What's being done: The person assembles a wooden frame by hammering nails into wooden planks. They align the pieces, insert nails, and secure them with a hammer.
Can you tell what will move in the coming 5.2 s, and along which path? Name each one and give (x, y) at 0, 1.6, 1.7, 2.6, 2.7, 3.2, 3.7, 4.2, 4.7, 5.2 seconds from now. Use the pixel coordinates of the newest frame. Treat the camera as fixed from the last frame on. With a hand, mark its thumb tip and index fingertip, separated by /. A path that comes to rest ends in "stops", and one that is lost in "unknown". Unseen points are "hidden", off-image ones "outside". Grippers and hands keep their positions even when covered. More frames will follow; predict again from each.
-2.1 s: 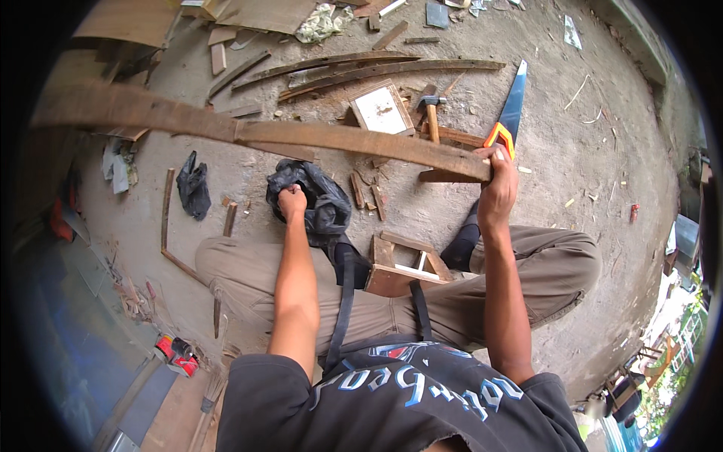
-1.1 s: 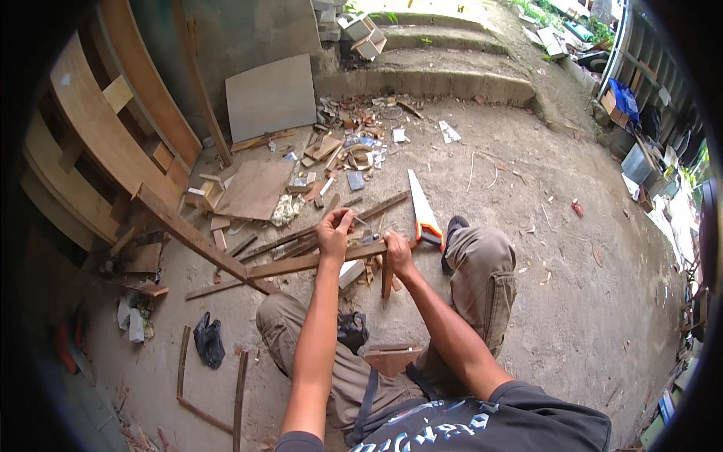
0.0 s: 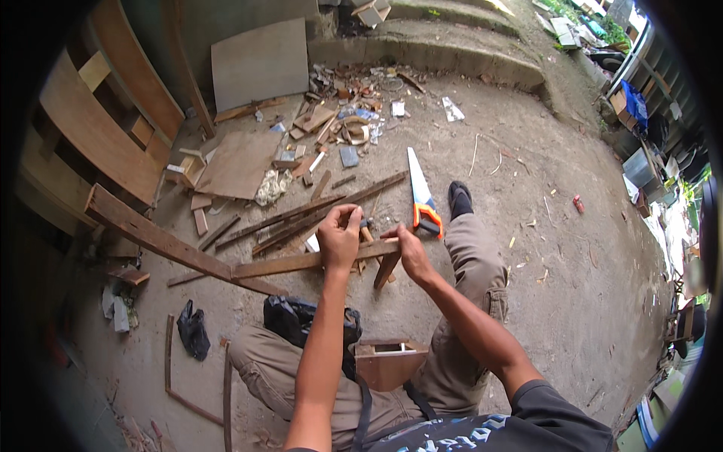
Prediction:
wooden frame: (277, 266) (277, 268) (277, 268) (280, 268) (280, 268) (280, 273) (289, 271) (297, 270) (290, 272) (288, 267)
small metal nail: hidden (433, 245) (431, 246) (399, 250) (399, 250) (396, 249) (386, 249) (385, 250) (390, 248) (394, 252)
left hand: (357, 210)/(357, 208) (395, 265)/(385, 245) (397, 265)/(386, 244) (402, 262)/(391, 242) (402, 262)/(391, 243) (398, 262)/(389, 243) (391, 262)/(386, 241) (389, 263)/(385, 242) (389, 261)/(383, 241) (395, 264)/(387, 242)
right hand: (399, 226)/(385, 238) (429, 256)/(426, 249) (426, 255)/(424, 247) (391, 265)/(396, 239) (391, 266)/(395, 240) (386, 268)/(394, 241) (377, 272)/(389, 246) (376, 270)/(390, 245) (380, 269)/(394, 244) (385, 268)/(395, 245)

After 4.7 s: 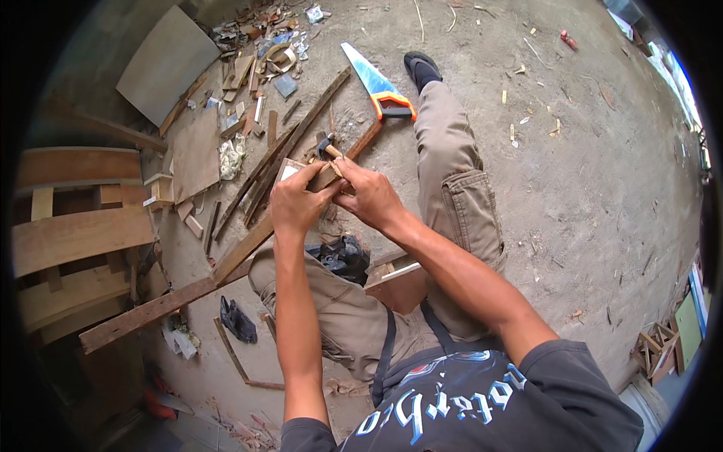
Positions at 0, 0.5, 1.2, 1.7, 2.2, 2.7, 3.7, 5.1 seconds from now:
right hand: (337, 195)/(338, 162) (340, 193)/(338, 163) (343, 198)/(336, 166) (346, 197)/(333, 163) (374, 164)/(369, 139) (340, 167)/(335, 155) (329, 173)/(323, 163) (330, 177)/(323, 168)

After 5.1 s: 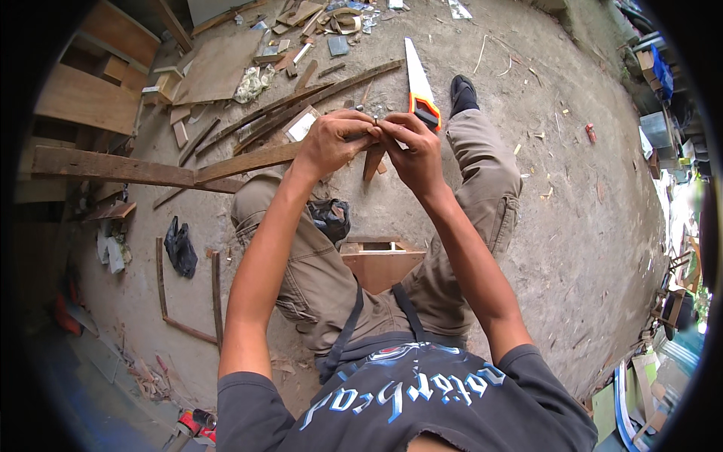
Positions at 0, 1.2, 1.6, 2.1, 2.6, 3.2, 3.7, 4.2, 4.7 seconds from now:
left hand: (373, 141)/(378, 129) (370, 146)/(371, 135) (375, 139)/(371, 128) (374, 138)/(372, 122) (373, 140)/(370, 116) (379, 151)/(378, 127) stops
right hand: (380, 132)/(379, 121) (361, 177)/(371, 169) (390, 152)/(397, 147) (373, 122)/(373, 107) (373, 126)/(375, 113) (390, 127)/(391, 115) (386, 128)/(384, 115) stops

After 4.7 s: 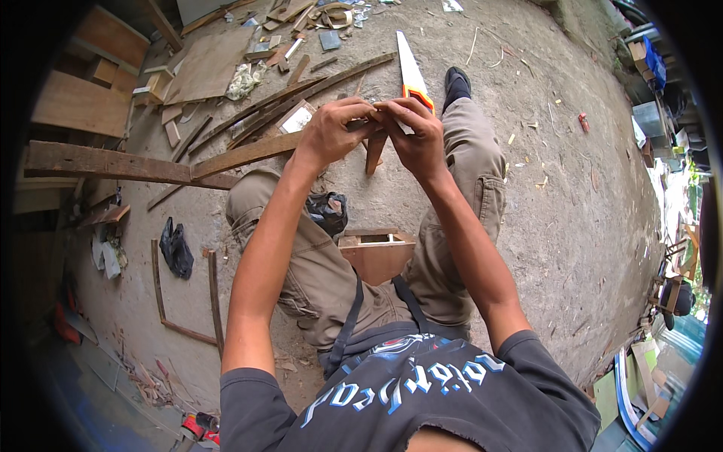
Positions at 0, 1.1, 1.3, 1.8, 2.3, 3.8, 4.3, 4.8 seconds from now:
claw hammer with wooden handle: hidden (354, 127) (363, 124) (433, 29) (436, 113) (428, 115) (425, 127) (427, 149)
small metal nail: (375, 110) (380, 126) (376, 127) (381, 123) (382, 121) (384, 120) (380, 130) (381, 123)
left hand: (375, 127)/(377, 115) (374, 138)/(374, 131) (372, 137)/(369, 129) (379, 135)/(374, 126) (379, 135)/(374, 126) (383, 142)/(378, 125) (386, 150)/(374, 124) (386, 133)/(384, 126)
right hand: (381, 117)/(379, 103) (368, 160)/(373, 156) (370, 146)/(382, 149) (445, 82)/(441, 94) (471, 180)/(479, 187) (436, 173)/(447, 179) (433, 184)/(430, 197) (442, 210)/(442, 222)

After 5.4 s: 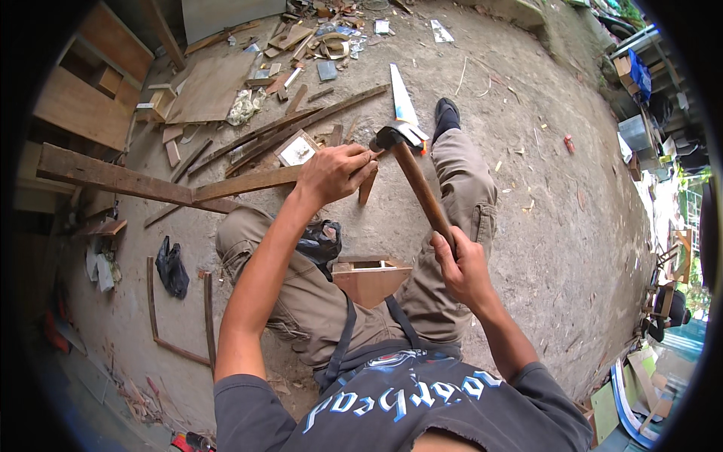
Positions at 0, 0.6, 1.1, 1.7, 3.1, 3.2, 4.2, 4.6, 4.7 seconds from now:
claw hammer with wooden handle: (418, 181) (420, 181) (449, 156) (417, 184) (445, 162) (435, 171) (442, 188) (418, 146) (412, 133)
left hand: (374, 167)/(372, 159) (374, 169)/(377, 161) (377, 167)/(383, 155) (374, 184)/(368, 158) (377, 180)/(360, 166) (378, 180)/(360, 166) (372, 182)/(358, 168) (381, 182)/(372, 152) (379, 183)/(370, 152)
right hand: (435, 239)/(439, 246) (449, 243)/(454, 241) (457, 236)/(460, 234) (447, 240)/(451, 241) (447, 236)/(452, 232) (443, 238)/(450, 234) (459, 246)/(463, 250) (417, 192)/(424, 202) (400, 173)/(406, 186)

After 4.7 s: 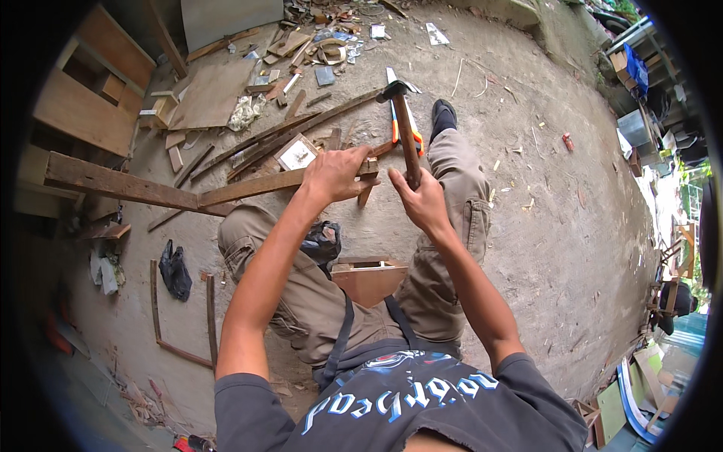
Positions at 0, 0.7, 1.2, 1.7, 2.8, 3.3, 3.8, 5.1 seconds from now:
claw hammer with wooden handle: (406, 132) (397, 132) (396, 131) (398, 131) (412, 178) (416, 163) (383, 126) (401, 145)
left hand: (375, 182)/(366, 152) (362, 164)/(360, 155) (357, 163)/(353, 167) (359, 162)/(352, 165) (363, 157)/(356, 162) (367, 176)/(364, 151) (360, 174)/(360, 155) (341, 165)/(341, 156)
right hand: (394, 171)/(402, 184) (375, 162)/(381, 173) (375, 161)/(381, 171) (386, 164)/(392, 177) (438, 228)/(444, 227) (422, 216)/(433, 217) (363, 173)/(373, 161) (405, 194)/(409, 187)

